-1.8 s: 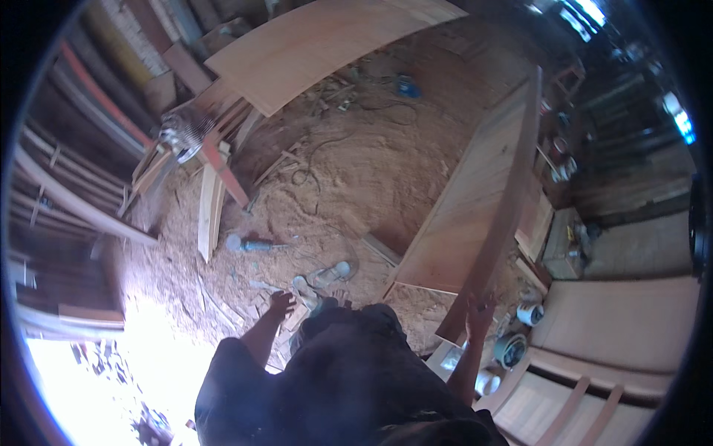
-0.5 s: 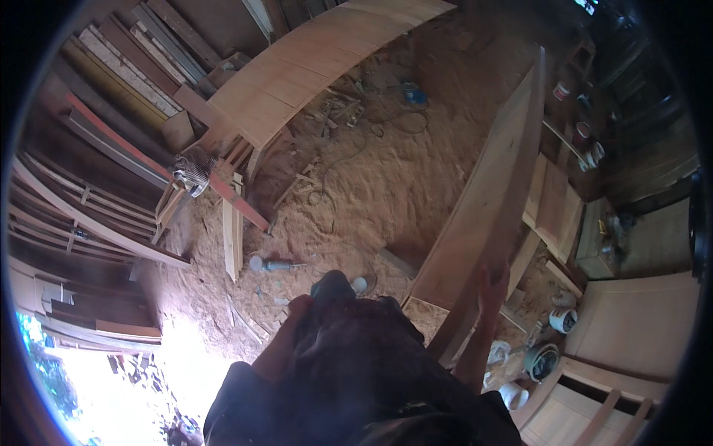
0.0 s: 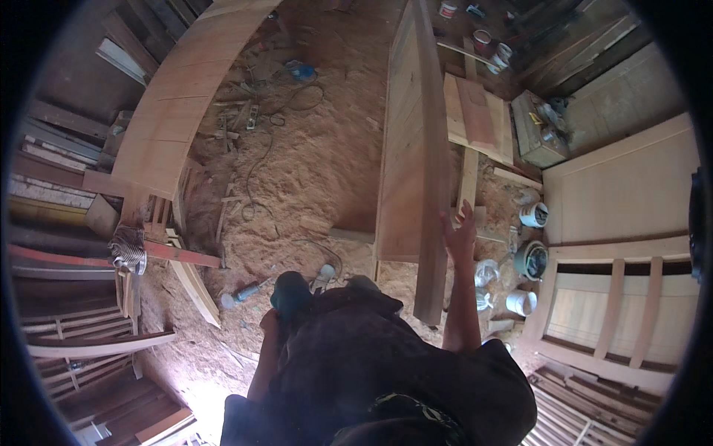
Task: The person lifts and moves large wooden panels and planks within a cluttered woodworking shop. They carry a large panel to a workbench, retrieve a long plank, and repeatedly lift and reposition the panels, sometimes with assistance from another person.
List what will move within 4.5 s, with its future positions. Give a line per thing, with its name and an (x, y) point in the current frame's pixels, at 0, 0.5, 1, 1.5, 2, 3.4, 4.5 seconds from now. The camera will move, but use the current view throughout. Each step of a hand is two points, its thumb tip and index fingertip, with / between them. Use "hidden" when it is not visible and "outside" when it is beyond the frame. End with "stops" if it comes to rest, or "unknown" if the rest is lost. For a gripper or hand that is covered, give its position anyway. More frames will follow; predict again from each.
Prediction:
large wooden door panel with side rail: (412, 156) (399, 150) (400, 151) (400, 182) (403, 169) (434, 149) (434, 149)
left hand: (277, 311)/(280, 313) (254, 298)/(256, 296) (240, 298)/(244, 296) (227, 288)/(231, 286) (235, 293)/(238, 290) (215, 280)/(220, 280) (271, 102)/(273, 105)
right hand: (443, 214)/(467, 201) (424, 224)/(459, 207) (441, 262)/(467, 254) (441, 277)/(461, 276) (446, 273)/(464, 279) (325, 291)/(336, 288) (350, 119)/(354, 123)

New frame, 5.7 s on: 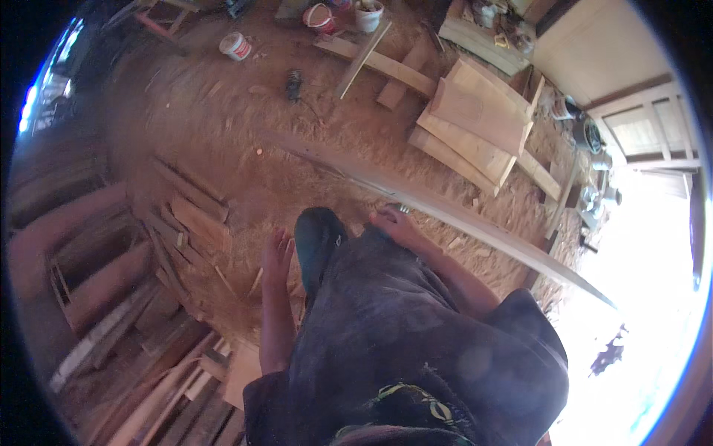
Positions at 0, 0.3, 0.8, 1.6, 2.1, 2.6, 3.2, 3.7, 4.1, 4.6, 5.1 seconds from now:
large wooden door panel with side rail: (418, 198) (428, 195) (388, 182) (401, 192) (408, 187) (437, 164) (468, 164) (468, 157) (457, 153) (458, 153) (442, 144)
left hand: (272, 236)/(276, 228) (260, 147)/(272, 156) (294, 144)/(292, 163) (306, 172)/(305, 189) (307, 158)/(306, 175) (332, 116)/(325, 131) (355, 78)/(351, 83) (365, 90)/(383, 83) (372, 90)/(390, 84) (378, 89)/(395, 84) (378, 90)/(397, 86)
right hand: (373, 217)/(377, 211) (366, 181)/(383, 186) (303, 137)/(319, 164) (317, 155)/(323, 165) (319, 147)/(326, 161) (348, 111)/(355, 122) (358, 74)/(371, 103) (324, 196)/(321, 202) (284, 172)/(283, 177) (289, 196)/(290, 197) (284, 187)/(284, 186)

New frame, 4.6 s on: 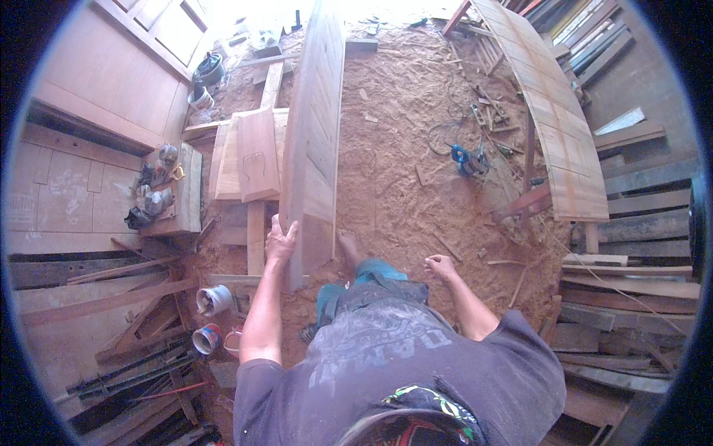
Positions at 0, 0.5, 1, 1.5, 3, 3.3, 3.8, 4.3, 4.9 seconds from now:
large wooden door panel with side rail: (315, 134) (314, 151) (318, 156) (322, 109) (279, 75) stops
left hand: (297, 223)/(283, 214) (298, 222)/(284, 210) (298, 220)/(281, 213) (293, 230)/(278, 224) (383, 67)/(376, 69) (362, 71)/(360, 78) (381, 42)/(381, 45) outside outside/(394, 2)
right hand: (425, 259)/(424, 259) (420, 267)/(418, 269) (423, 277)/(422, 279) (428, 261)/(430, 263) (450, 106)/(448, 109) (453, 69)/(454, 73) (449, 41)/(448, 43) (441, 8)/(440, 10) outside

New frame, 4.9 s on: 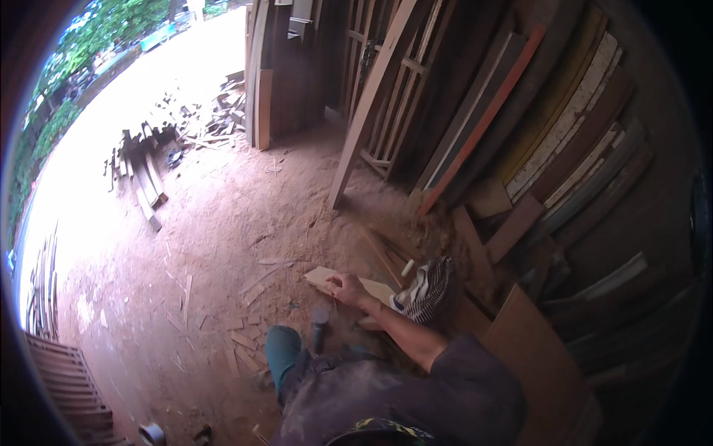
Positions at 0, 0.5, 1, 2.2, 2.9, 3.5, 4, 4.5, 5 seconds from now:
long reddish-brown plank: (377, 84) (377, 84) (377, 84) (409, 72) (346, 38) (351, 86) (368, 87) (372, 87) (384, 83)
left hand: (287, 389)/(290, 392) (229, 275)/(234, 281) (230, 223)/(233, 227) (359, 65)/(364, 70) (336, 45)/(350, 57) (351, 34)/(364, 42) (371, 37)/(381, 44) (373, 39)/(376, 43) (389, 42)/(392, 35)
right hand: (329, 286)/(330, 284) (309, 278)/(310, 282) (319, 202)/(320, 206) (373, 88)/(382, 93) (332, 79)/(341, 80) (329, 165)/(334, 174) (276, 203)/(270, 210) (300, 198)/(295, 200) (310, 188)/(307, 196)

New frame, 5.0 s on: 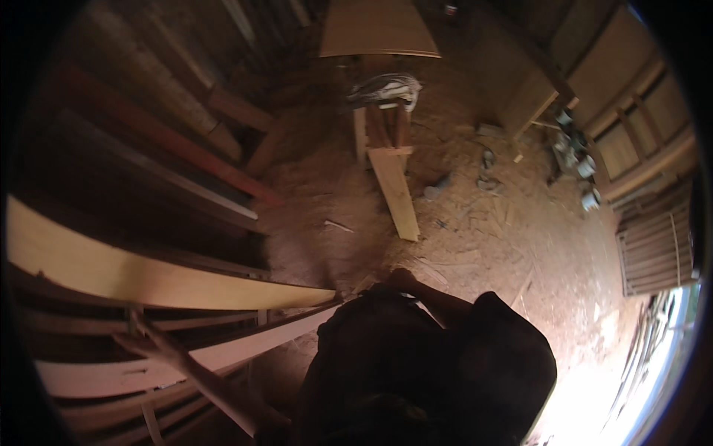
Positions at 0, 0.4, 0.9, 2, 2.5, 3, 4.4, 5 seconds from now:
long pale yellow plank: (150, 281) (137, 277) (176, 257) (427, 278) (489, 363) (548, 356) (581, 237) (563, 129)
left hand: (133, 315)/(113, 331) (141, 292)/(135, 284) (174, 271)/(171, 263) (286, 349)/(283, 344) (442, 357)/(440, 321) (520, 352)/(523, 329) (550, 209)/(554, 204) (541, 112)/(545, 109)
right hand: (382, 283)/(389, 280) (399, 272)/(401, 273) (326, 248)/(329, 248) (424, 265)/(393, 265) (575, 403)/(503, 414) (617, 394)/(611, 388) (651, 321)/(649, 301) (640, 180)/(634, 172)

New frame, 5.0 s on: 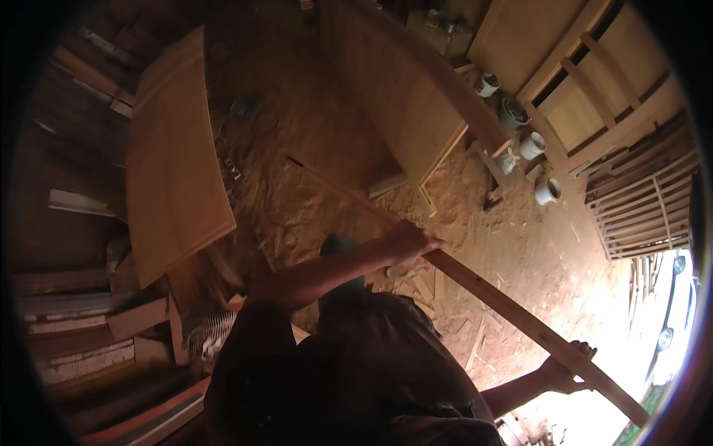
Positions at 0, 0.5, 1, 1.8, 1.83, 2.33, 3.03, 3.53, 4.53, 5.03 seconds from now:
long pale yellow plank: (474, 284) (411, 221) (350, 150) (320, 71) (318, 70) (333, 76) (357, 115) (356, 121) (349, 102) (349, 102)
left hand: (426, 268)/(437, 248) (352, 163)/(366, 152) (309, 100)/(321, 97) (289, 44)/(298, 43) (289, 42)/(298, 42) (304, 43)/(314, 42) (327, 70)/(332, 69) (328, 74)/(335, 76) (334, 60)/(336, 63) (329, 50)/(334, 55)
right hand: (591, 380)/(594, 350) (513, 303)/(517, 300) (428, 184)/(424, 193) (353, 93)/(349, 101) (350, 90)/(346, 98) (349, 95)/(345, 101) (363, 112)/(362, 119) (360, 114)/(355, 125) (296, 86)/(294, 90) (292, 72)/(293, 73)

